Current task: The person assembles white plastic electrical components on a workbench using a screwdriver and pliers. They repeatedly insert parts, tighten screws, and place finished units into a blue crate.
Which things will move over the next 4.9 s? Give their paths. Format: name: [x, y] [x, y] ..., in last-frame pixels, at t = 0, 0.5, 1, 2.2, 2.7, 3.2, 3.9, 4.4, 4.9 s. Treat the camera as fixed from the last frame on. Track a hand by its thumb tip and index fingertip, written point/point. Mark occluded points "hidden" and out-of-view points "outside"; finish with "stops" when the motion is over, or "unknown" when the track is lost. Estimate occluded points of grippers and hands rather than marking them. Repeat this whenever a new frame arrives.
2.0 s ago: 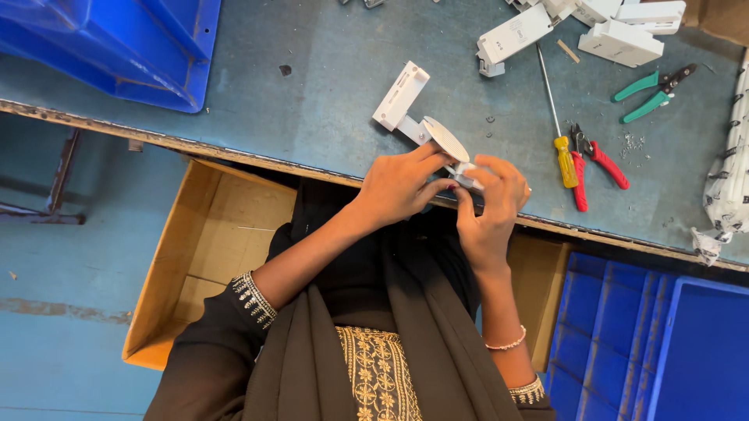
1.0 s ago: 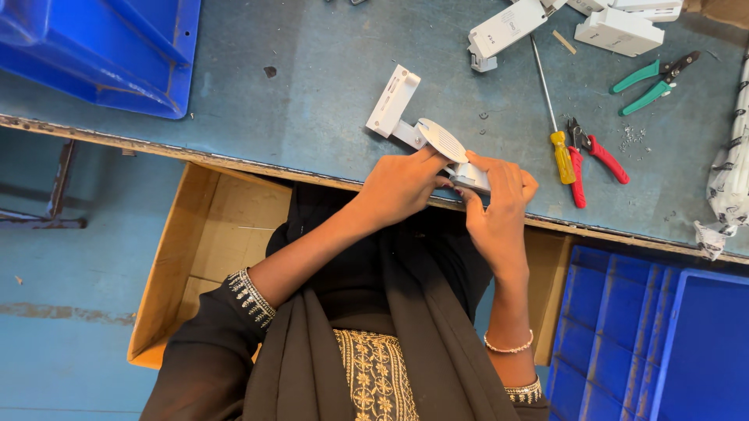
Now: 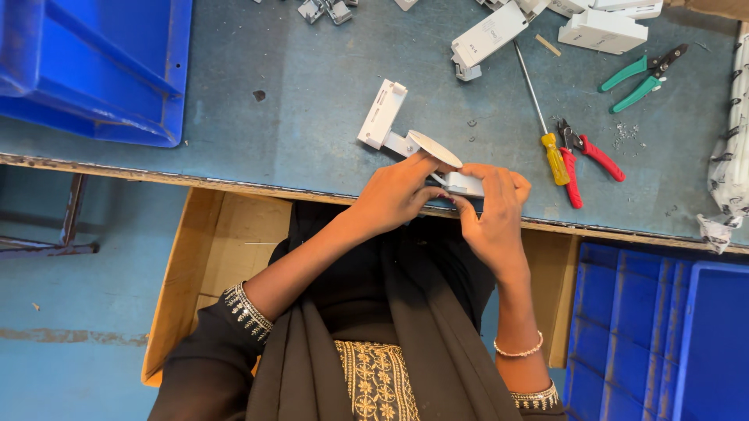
white track light fixture with round slotted disc: [407, 143] [409, 141] [425, 137] hidden hidden hidden hidden hidden hidden
left hand: [442, 193]/[453, 164] [444, 191]/[448, 165] [462, 188]/[468, 160] unknown
right hand: [457, 199]/[466, 173] [461, 196]/[469, 169] [477, 190]/[487, 165] [535, 151]/[533, 140] [524, 152]/[519, 145] [523, 134]/[518, 130] outside outside outside

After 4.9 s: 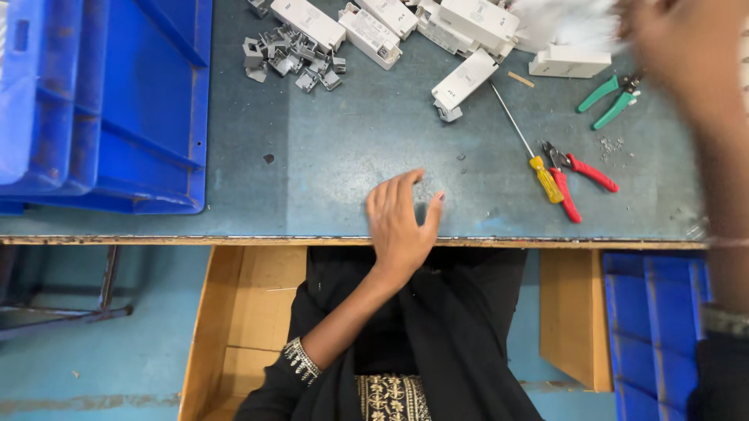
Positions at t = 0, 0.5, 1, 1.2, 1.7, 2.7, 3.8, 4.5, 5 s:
white track light fixture with round slotted disc: [568, 21] [394, 172] [394, 175] [393, 170] [366, 138] [356, 154] [359, 163] stops
white rectangular LED driver box: [465, 80] [465, 80] [465, 80] [465, 80] [465, 80] [465, 80] [465, 80] [508, 118] [470, 193]
left hand: [438, 196]/[419, 172] [367, 182]/[368, 163] [393, 198]/[385, 185] [389, 191]/[386, 182] [359, 155]/[348, 142] [405, 178]/[406, 169] [411, 186]/[408, 174] [417, 177]/[412, 169] [417, 188]/[410, 178]
right hand: outside [423, 204]/[426, 185] [428, 216]/[428, 206] [430, 208]/[428, 206] [419, 179]/[420, 177] [420, 182]/[421, 181] [457, 140]/[453, 133] [498, 152]/[527, 91] [471, 213]/[484, 181]

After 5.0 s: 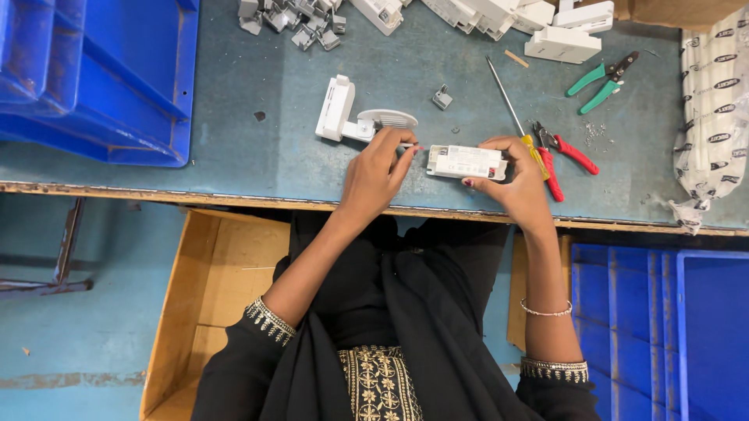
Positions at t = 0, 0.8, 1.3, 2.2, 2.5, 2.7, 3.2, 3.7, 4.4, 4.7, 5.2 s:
white rectangular LED driver box: [466, 163] [448, 170] stops
yellow-handled screwdriver: [524, 136] [537, 122] [623, 131] [487, 145] [484, 144] [483, 140] [476, 142] [475, 151] [492, 160] [482, 156] [471, 159]
left hand: [415, 152]/[408, 141] [409, 156]/[411, 148] [413, 157]/[413, 150] [413, 156]/[413, 149] [414, 155]/[414, 150] [409, 155]/[412, 149] [412, 159]/[414, 151] [413, 161]/[416, 153] stops
right hand: [465, 183]/[481, 150] [560, 154]/[570, 147] outside/[693, 154] [599, 117]/[564, 175] [587, 115]/[570, 167] [576, 109]/[572, 154] [564, 107]/[563, 152] [565, 108]/[563, 157] [587, 121]/[574, 171] [572, 103]/[565, 160] [546, 99]/[548, 158]

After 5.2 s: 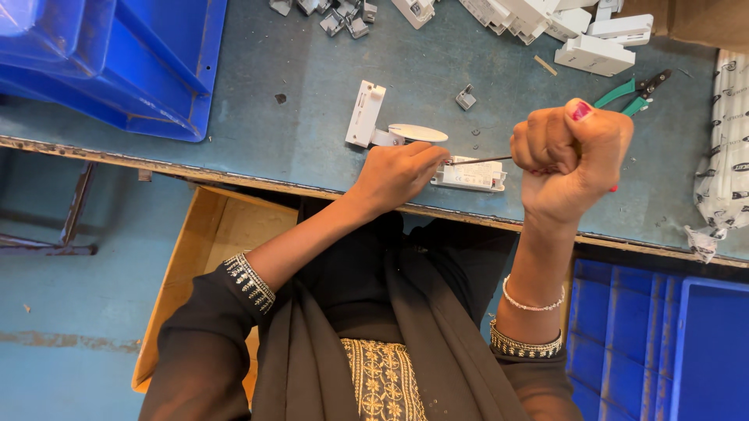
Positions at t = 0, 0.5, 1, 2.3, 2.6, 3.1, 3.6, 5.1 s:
white track light fixture with round slotted disc: [385, 132] [383, 128] [382, 129] [380, 114] [386, 119] [387, 120] [387, 121] [381, 118]
yellow-handled screwdriver: [513, 158] [509, 154] [513, 153] [521, 156] [520, 156] [527, 159] [530, 161] [524, 157]
right hand: [587, 109]/[580, 169] [577, 109]/[576, 169] [584, 114]/[581, 171] [596, 119]/[584, 170] [590, 118]/[577, 167] [603, 121]/[587, 172] [608, 126]/[588, 177] [598, 125]/[583, 174]

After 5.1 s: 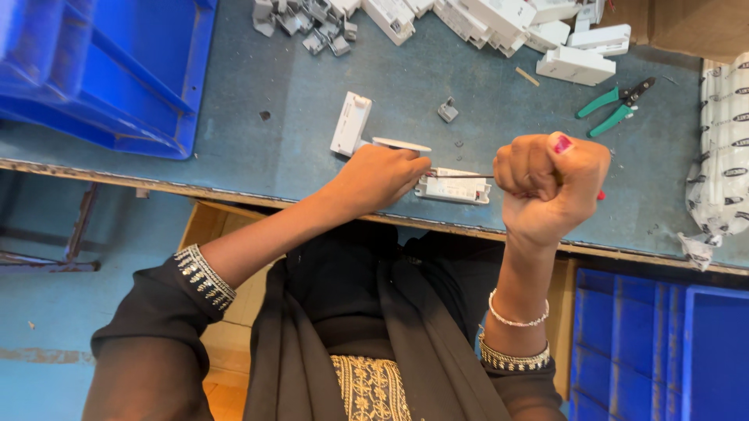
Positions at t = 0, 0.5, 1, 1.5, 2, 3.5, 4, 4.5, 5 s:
white track light fixture with round slotted disc: [365, 138] [367, 140] [370, 157] [373, 161] [373, 162] [373, 157] stops
small grey terminal cover: [447, 111] [447, 111] [447, 111] [447, 111] [450, 123] [454, 165] [437, 183] stops
yellow-handled screwdriver: [495, 177] [491, 176] [578, 176] [551, 133] [534, 142] stops
left hand: [417, 180]/[417, 171] [428, 183]/[430, 174] [419, 190]/[426, 178] [406, 195]/[410, 185] [401, 193]/[405, 180] [397, 191]/[399, 177] [398, 190]/[400, 178] [399, 191]/[402, 182] [400, 192]/[401, 185]
right hand: [566, 144]/[557, 191] [556, 141]/[552, 191] [682, 177]/[630, 202] [577, 140]/[567, 138] [444, 139]/[447, 132] [449, 181]/[454, 156] [430, 194]/[436, 170] [433, 193]/[436, 175] [438, 190]/[440, 175]

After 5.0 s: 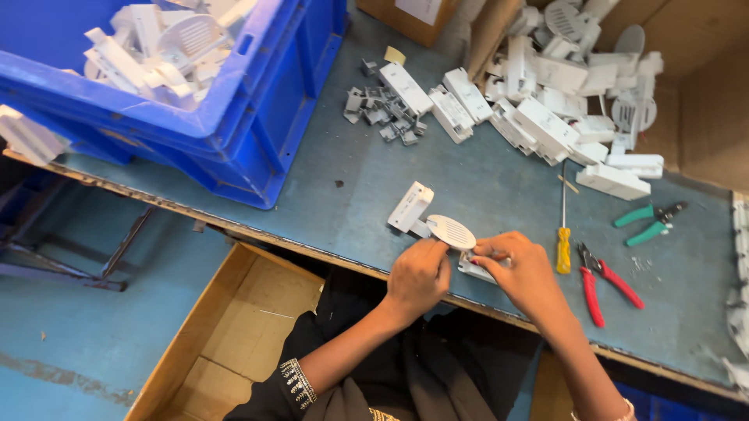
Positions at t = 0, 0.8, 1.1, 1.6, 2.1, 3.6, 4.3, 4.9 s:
white track light fixture with round slotted disc: [426, 221] [427, 221] [429, 224] [429, 225] [435, 228] [446, 223] stops
white rectangular LED driver box: [483, 268] [483, 268] [486, 269] [495, 273] [476, 275] [489, 278] [489, 276] [499, 276]
small grey terminal cover: [470, 257] [472, 258] [474, 257] [475, 255] [468, 268] [478, 272] [478, 270] [486, 269]
left hand: [443, 257]/[446, 251] [445, 259]/[447, 253] [448, 261]/[447, 254] [448, 266]/[451, 255] [470, 274]/[467, 258] [470, 281]/[474, 259] [468, 283]/[473, 256] [471, 274]/[477, 255]
right hand: [476, 260]/[478, 248] [476, 258]/[482, 248] [482, 258]/[486, 241] [477, 255]/[487, 244] [471, 286]/[475, 272] [473, 284]/[491, 268] [476, 284]/[492, 264] [495, 287]/[510, 268]

